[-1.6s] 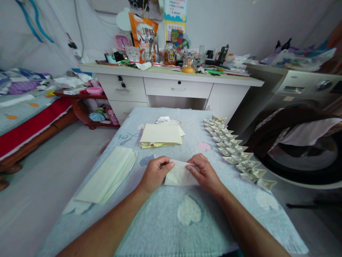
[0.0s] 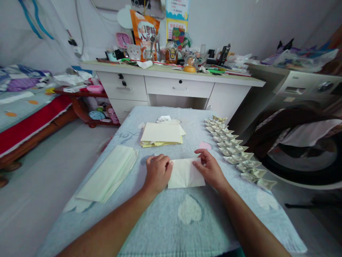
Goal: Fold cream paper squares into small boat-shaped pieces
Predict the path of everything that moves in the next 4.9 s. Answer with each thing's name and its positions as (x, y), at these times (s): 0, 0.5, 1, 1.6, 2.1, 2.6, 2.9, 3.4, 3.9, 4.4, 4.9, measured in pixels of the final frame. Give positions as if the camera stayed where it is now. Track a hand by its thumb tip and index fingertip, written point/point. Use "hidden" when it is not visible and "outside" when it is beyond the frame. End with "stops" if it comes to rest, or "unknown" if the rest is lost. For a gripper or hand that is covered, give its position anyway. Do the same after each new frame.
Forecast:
cream paper square: (185, 173) (186, 174) (184, 175) (182, 174) (183, 174) (184, 174) (183, 174) (180, 172) (182, 162) (178, 162) (179, 165)
left hand: (172, 162)/(171, 168) (172, 166)/(172, 166) (175, 167)/(178, 168) (176, 185)/(178, 167) (174, 188)/(178, 167) (173, 187)/(178, 167) (174, 188)/(179, 167) (172, 166)/(170, 159) (180, 174)/(179, 163) (175, 164)/(173, 158) (173, 170)/(173, 155)
right hand: (194, 162)/(194, 154) (195, 164)/(193, 155) (193, 167)/(189, 169) (182, 181)/(189, 170) (184, 183)/(192, 161) (205, 182)/(209, 159) (194, 191)/(187, 174) (192, 183)/(188, 179) (185, 173)/(184, 175) (187, 180)/(180, 175) (184, 185)/(180, 182)

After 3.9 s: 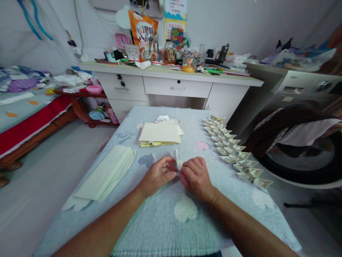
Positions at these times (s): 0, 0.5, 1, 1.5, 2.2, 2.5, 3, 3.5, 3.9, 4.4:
cream paper square: (178, 161) (175, 161) (176, 164) (175, 166) (176, 167) (177, 167) (177, 166) (176, 165) (176, 165) (180, 169)
left hand: (176, 173)/(176, 163) (172, 164)/(170, 158) (171, 169)/(170, 155) (164, 177)/(171, 176) (171, 177)/(170, 177) (170, 176)/(170, 177) (170, 175)/(170, 176) (170, 174)/(171, 176) (170, 175)/(171, 176) (170, 175)/(171, 170)
right hand: (181, 172)/(181, 175) (183, 180)/(177, 175) (181, 184)/(177, 181) (181, 183)/(180, 182) (181, 176)/(185, 180) (182, 176)/(185, 178) (183, 174)/(185, 177) (183, 176)/(180, 174) (175, 177)/(178, 168) (191, 182)/(188, 155)

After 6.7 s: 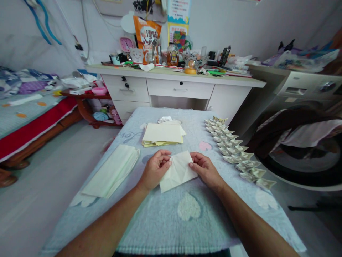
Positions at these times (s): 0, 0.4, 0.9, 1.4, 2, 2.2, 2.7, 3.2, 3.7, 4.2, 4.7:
cream paper square: (178, 171) (179, 178) (178, 181) (177, 181) (177, 182) (176, 182) (177, 181) (177, 182) (180, 180) stops
left hand: (172, 162)/(171, 155) (176, 168)/(176, 165) (175, 170)/(174, 171) (177, 170)/(178, 166) (176, 170)/(180, 166) (176, 170)/(180, 166) (175, 171)/(180, 164) (177, 170)/(180, 168) (177, 171)/(180, 168) stops
right hand: (189, 164)/(186, 160) (186, 168)/(186, 158) (184, 172)/(181, 168) (185, 176)/(178, 172) (182, 176)/(180, 175) (182, 177)/(179, 175) (184, 180)/(178, 174) (183, 182)/(179, 175) (189, 171)/(181, 169) (186, 173)/(178, 168) (195, 181)/(190, 181)

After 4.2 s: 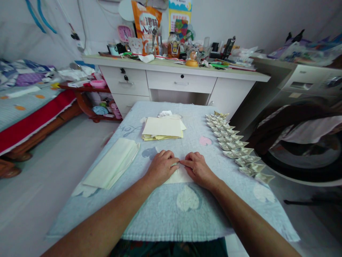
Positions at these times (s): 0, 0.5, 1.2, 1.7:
right hand: (186, 167)/(177, 162) (194, 174)/(190, 174) (188, 171)/(184, 173) (191, 170)/(189, 172)

